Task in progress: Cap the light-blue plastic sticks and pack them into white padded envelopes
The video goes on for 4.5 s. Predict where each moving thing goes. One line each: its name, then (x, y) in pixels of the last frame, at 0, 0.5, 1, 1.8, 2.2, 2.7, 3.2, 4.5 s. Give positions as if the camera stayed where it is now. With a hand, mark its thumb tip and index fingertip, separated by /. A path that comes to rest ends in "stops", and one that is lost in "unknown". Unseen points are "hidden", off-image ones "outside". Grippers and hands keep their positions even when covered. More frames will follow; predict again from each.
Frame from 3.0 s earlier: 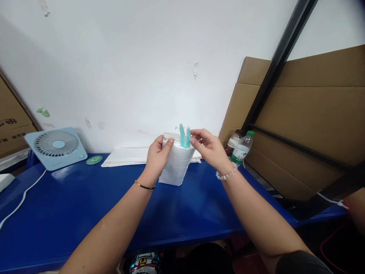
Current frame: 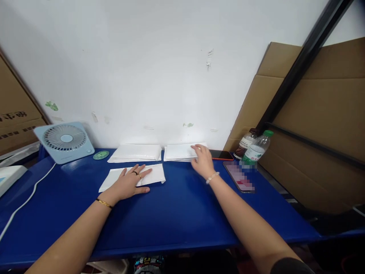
white padded envelope: (133, 177) (129, 173) (145, 172) stops
white padded envelope: (185, 151) (186, 153) (198, 170) (195, 160) (196, 157) (185, 154) (159, 160) (137, 147)
left hand: (148, 187)/(150, 168) (153, 177)/(151, 152) (184, 185)/(191, 157) (181, 159)/(189, 149) (188, 158)/(194, 145) (158, 153)/(171, 141) (129, 156)/(148, 147) (111, 152)/(114, 139)
right hand: (194, 159)/(190, 148) (206, 149)/(202, 147) (209, 158)/(207, 160) (202, 162)/(196, 162) (202, 162)/(196, 164) (205, 159)/(209, 168) (203, 163)/(205, 170) (205, 165)/(204, 166)

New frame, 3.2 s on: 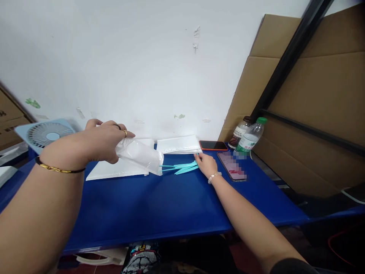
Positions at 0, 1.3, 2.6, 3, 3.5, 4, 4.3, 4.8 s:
white padded envelope: (137, 155) (113, 142) (118, 171) stops
light-blue plastic stick: hidden (197, 164) (193, 156) (182, 161) (180, 161) (175, 160) stops
light-blue plastic stick: hidden hidden hidden (176, 179) (176, 179) (176, 179) (178, 170) (177, 165)
left hand: (111, 152)/(133, 141) (93, 148)/(98, 135) (184, 185)/(185, 174) (181, 166)/(181, 161) (174, 161)/(174, 167) (175, 163)/(175, 162) (177, 171)/(177, 172) (175, 165)/(176, 163)
right hand: (195, 155)/(197, 162) (196, 157)/(195, 158) (200, 159)/(199, 161) (191, 162)/(189, 164) (192, 163)/(193, 164) (186, 173)/(185, 171) (187, 169)/(188, 169) (193, 174)/(194, 172)

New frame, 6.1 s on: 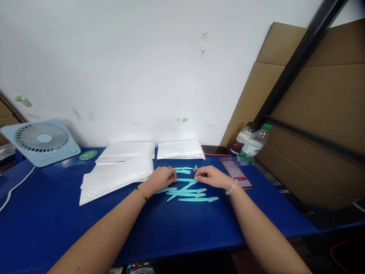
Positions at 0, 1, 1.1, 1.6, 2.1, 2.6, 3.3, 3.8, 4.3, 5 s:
light-blue plastic stick: (185, 180) (182, 172) (182, 172) hidden hidden hidden hidden hidden hidden hidden
light-blue plastic stick: (180, 191) (184, 179) (184, 176) (182, 177) hidden hidden hidden hidden hidden hidden
light-blue plastic stick: hidden (167, 189) (167, 189) (167, 189) (162, 190) (184, 177) hidden hidden hidden hidden
light-blue plastic stick: hidden (188, 191) (188, 191) (188, 191) (188, 191) (188, 191) (189, 188) (182, 176) hidden hidden
light-blue plastic stick: hidden (186, 194) (186, 194) (186, 194) (186, 194) (186, 194) (186, 194) (186, 194) (187, 185) hidden
left hand: (177, 179)/(175, 182) (178, 178)/(176, 182) (177, 174)/(174, 178) (173, 172)/(174, 175) (163, 190)/(162, 187) (178, 178)/(178, 181) (183, 187)/(181, 186) (176, 176)/(176, 175) (179, 187)/(178, 186) (185, 187)/(183, 185)
right hand: (195, 180)/(196, 182) (195, 179)/(196, 178) (196, 175)/(197, 175) (196, 172)/(197, 173) (199, 174)/(200, 176) (190, 178)/(190, 179) (199, 190)/(200, 188) (200, 182)/(200, 180) (198, 185)/(200, 186) (209, 201)/(208, 197)

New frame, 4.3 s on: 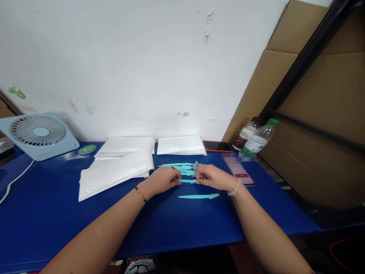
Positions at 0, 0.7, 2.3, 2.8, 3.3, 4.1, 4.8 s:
light-blue plastic stick: (198, 196) (195, 193) (176, 177) (176, 177) (179, 178) (182, 180) (183, 182)
right hand: (198, 182)/(200, 182) (209, 197)/(209, 194) (207, 163)/(206, 165) (207, 164)/(205, 165) (199, 181)/(201, 180) (203, 180)/(200, 180) (197, 184)/(195, 183)

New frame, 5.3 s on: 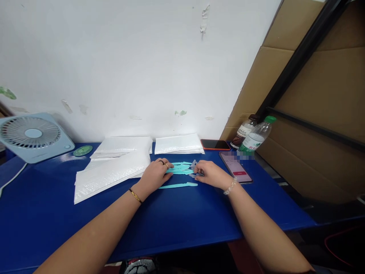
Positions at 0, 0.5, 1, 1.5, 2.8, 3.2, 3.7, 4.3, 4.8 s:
left hand: (172, 173)/(174, 169) (170, 169)/(171, 170) (170, 167)/(171, 170) (176, 178)/(175, 182) (172, 175)/(172, 176) (174, 178)/(175, 175) (171, 172)/(167, 176) (173, 174)/(170, 178) (170, 171)/(170, 171)
right hand: (197, 178)/(197, 176) (198, 169)/(197, 170) (195, 160)/(195, 163) (194, 167)/(196, 171) (195, 176)/(192, 176) (201, 171)/(198, 172) (201, 171)/(200, 174) (196, 175)/(195, 179) (201, 167)/(199, 167)

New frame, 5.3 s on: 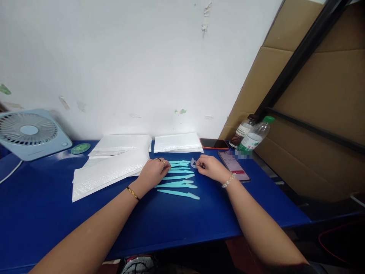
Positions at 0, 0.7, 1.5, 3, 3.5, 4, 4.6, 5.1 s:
right hand: (200, 168)/(199, 170) (204, 165)/(202, 167) (208, 175)/(206, 174) (200, 166)/(200, 167) (196, 164)/(195, 166) (196, 166)/(192, 166) (197, 166)/(195, 167) (193, 168)/(191, 169)

